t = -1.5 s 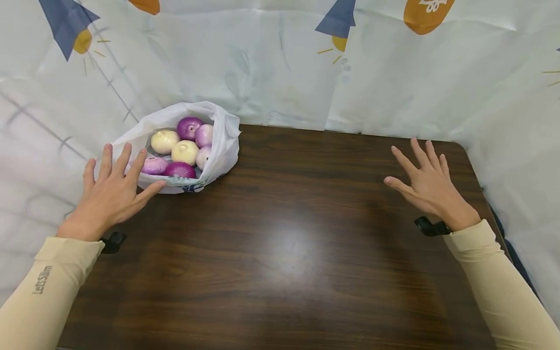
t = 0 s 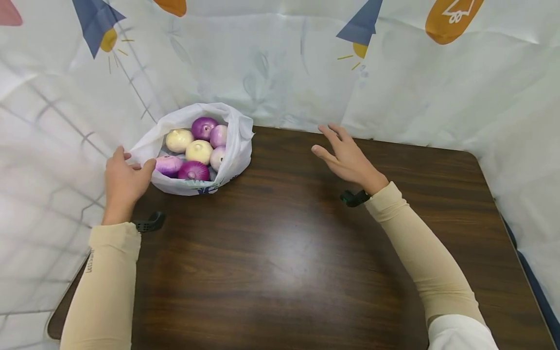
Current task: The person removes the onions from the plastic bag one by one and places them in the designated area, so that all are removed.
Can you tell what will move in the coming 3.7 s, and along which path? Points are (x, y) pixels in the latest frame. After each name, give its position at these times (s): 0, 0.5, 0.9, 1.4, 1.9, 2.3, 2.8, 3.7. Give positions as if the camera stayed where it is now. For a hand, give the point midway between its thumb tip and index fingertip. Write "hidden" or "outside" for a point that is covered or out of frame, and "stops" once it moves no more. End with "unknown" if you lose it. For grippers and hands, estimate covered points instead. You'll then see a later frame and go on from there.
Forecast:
right hand: (308, 136) (274, 133) (252, 132) (240, 136) (230, 135) (224, 136) (224, 120) (229, 128)

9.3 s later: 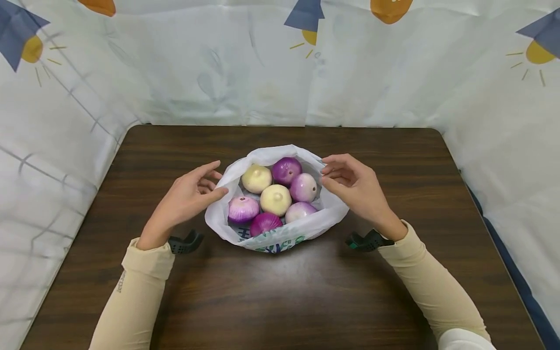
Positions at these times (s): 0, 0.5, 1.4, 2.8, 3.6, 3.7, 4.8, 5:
right hand: (316, 173) (292, 198) (293, 212) (297, 220) (295, 223) (295, 223) (300, 214) (302, 212)

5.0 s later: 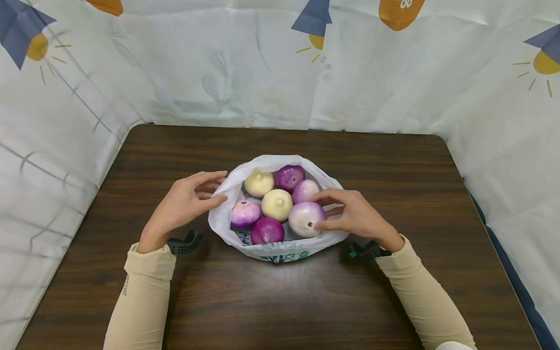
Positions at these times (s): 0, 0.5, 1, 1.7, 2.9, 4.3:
round pale purple-white onion: (307, 219) (314, 210) (327, 198) (348, 181) (364, 166) (369, 170)
right hand: (305, 217) (313, 209) (329, 198) (353, 180) (370, 163) (372, 170)

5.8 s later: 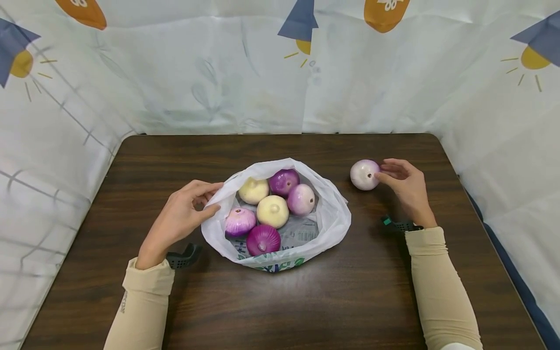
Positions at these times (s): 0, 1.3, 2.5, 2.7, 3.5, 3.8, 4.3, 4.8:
right hand: (375, 169) (331, 162) (291, 194) (292, 195) (292, 200) stops

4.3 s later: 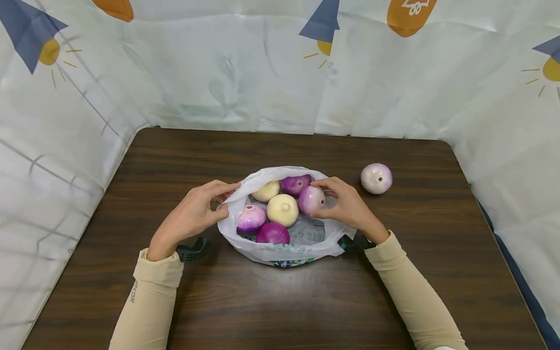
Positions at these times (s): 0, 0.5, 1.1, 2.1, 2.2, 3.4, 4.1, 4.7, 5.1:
oval light purple onion: (312, 200) (310, 201) (311, 201) (314, 208) (313, 208) (316, 202) (321, 194) (334, 186) (350, 183)
right hand: (303, 202) (305, 201) (304, 202) (309, 207) (309, 207) (313, 202) (319, 195) (334, 188) (351, 184)

